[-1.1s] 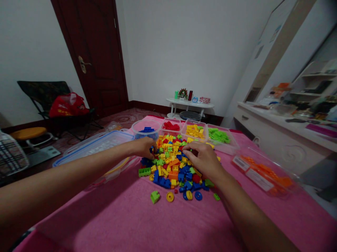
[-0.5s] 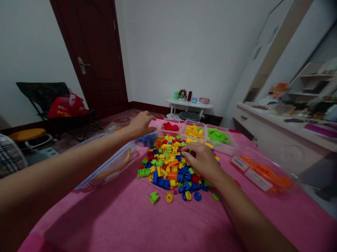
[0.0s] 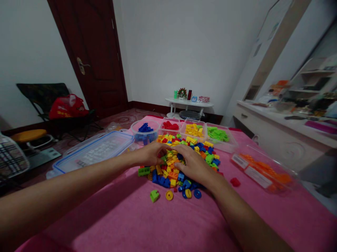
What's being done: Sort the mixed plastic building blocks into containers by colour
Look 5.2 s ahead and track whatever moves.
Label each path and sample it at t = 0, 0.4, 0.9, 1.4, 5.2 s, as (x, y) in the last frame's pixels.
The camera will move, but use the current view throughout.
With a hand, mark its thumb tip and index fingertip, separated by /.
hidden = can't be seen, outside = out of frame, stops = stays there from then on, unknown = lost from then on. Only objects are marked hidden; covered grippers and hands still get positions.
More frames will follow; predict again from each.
long green block: (144, 171) (144, 171) (144, 173) (169, 136) hidden
left hand: (161, 162)/(172, 150) (168, 153)/(170, 150) (141, 174)/(141, 171) (168, 138)/(167, 140) (191, 151)/(189, 149)
right hand: (176, 163)/(170, 148) (178, 159)/(174, 149) (187, 156)/(183, 151) (196, 156)/(185, 152) (199, 130)/(195, 125)

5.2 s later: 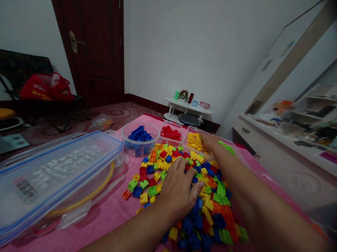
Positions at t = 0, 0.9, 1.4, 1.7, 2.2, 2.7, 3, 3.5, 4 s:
left hand: (203, 183)/(198, 174) (200, 184)/(198, 176) (202, 186)/(199, 176) (202, 186)/(199, 177) (201, 185)/(199, 177) (200, 184)/(197, 179) (200, 184)/(196, 180) (201, 185)/(197, 179) (203, 173)/(209, 171)
right hand: (203, 143)/(199, 135) (227, 139)/(226, 137) (201, 169)/(198, 162) (228, 162)/(228, 156) (222, 168)/(217, 162) (213, 136)/(212, 129) (219, 163)/(215, 159) (221, 170)/(219, 169) (210, 164)/(209, 155)

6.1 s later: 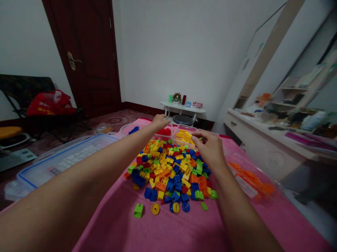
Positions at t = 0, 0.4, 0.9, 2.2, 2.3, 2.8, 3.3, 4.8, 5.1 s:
large orange block: (202, 183) (202, 183) (202, 183) (202, 183) (202, 183) (202, 183) (202, 183) (186, 146) (188, 144)
right hand: (194, 137)/(192, 135) (194, 167)/(199, 163) (194, 153)/(191, 147) (184, 150)/(181, 145) (183, 154)/(180, 151) (208, 143)/(208, 136) (202, 167)/(196, 161) (195, 144)/(195, 141) (188, 151)/(187, 145)

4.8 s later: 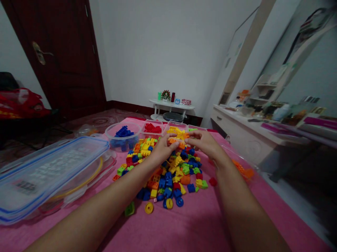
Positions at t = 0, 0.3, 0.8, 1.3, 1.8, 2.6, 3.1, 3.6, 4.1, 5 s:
large orange block: (176, 142) (177, 140) (219, 136) hidden hidden hidden hidden hidden hidden hidden
flat orange block: hidden hidden hidden hidden hidden (152, 181) (177, 142) (182, 141) (180, 139) hidden
left hand: (180, 142)/(178, 135) (177, 137)/(177, 134) (177, 137)/(174, 132) (178, 141)/(176, 135) (179, 143)/(179, 138) (162, 140)/(165, 138) (162, 158)/(167, 155) (169, 152)/(170, 147) (177, 143)/(178, 136) (175, 166)/(177, 161)
right hand: (184, 139)/(184, 137) (178, 147)/(177, 141) (221, 141)/(218, 135) (218, 161)/(214, 157) (207, 161)/(204, 156) (154, 184)/(149, 180) (176, 145)/(173, 141) (181, 143)/(178, 140) (182, 142)/(180, 137) (195, 143)/(197, 140)

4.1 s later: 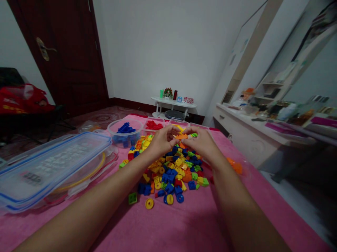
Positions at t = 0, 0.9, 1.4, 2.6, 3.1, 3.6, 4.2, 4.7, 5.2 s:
rounded orange block: (187, 176) (187, 176) (188, 172) (182, 138) (213, 151) hidden hidden hidden hidden
left hand: (179, 141)/(180, 133) (176, 163)/(178, 158) (142, 143)/(146, 139) (183, 137)/(180, 134) (181, 138)/(179, 135) (174, 152)/(177, 147) (174, 152)/(177, 147) (173, 147)/(175, 145) (172, 148)/(175, 147)
right hand: (184, 139)/(182, 135) (197, 141)/(199, 138) (188, 177)/(187, 167) (174, 145)/(171, 131) (208, 139)/(211, 134) (198, 139)/(195, 138) (201, 179)/(201, 168) (188, 157)/(191, 160) (182, 150)/(184, 152)

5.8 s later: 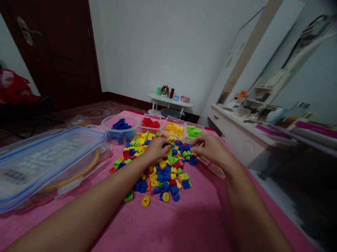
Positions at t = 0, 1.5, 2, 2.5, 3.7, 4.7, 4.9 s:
left hand: (170, 147)/(173, 146) (149, 127)/(150, 127) (152, 129)/(152, 129) (155, 130)/(155, 131) (160, 136)/(159, 135) (155, 150)/(156, 146) (149, 143)/(150, 141)
right hand: (193, 150)/(192, 147) (149, 176)/(148, 177) (153, 173)/(149, 174) (153, 185)/(146, 186) (213, 140)/(217, 136) (176, 162)/(174, 159) (172, 160)/(170, 159)

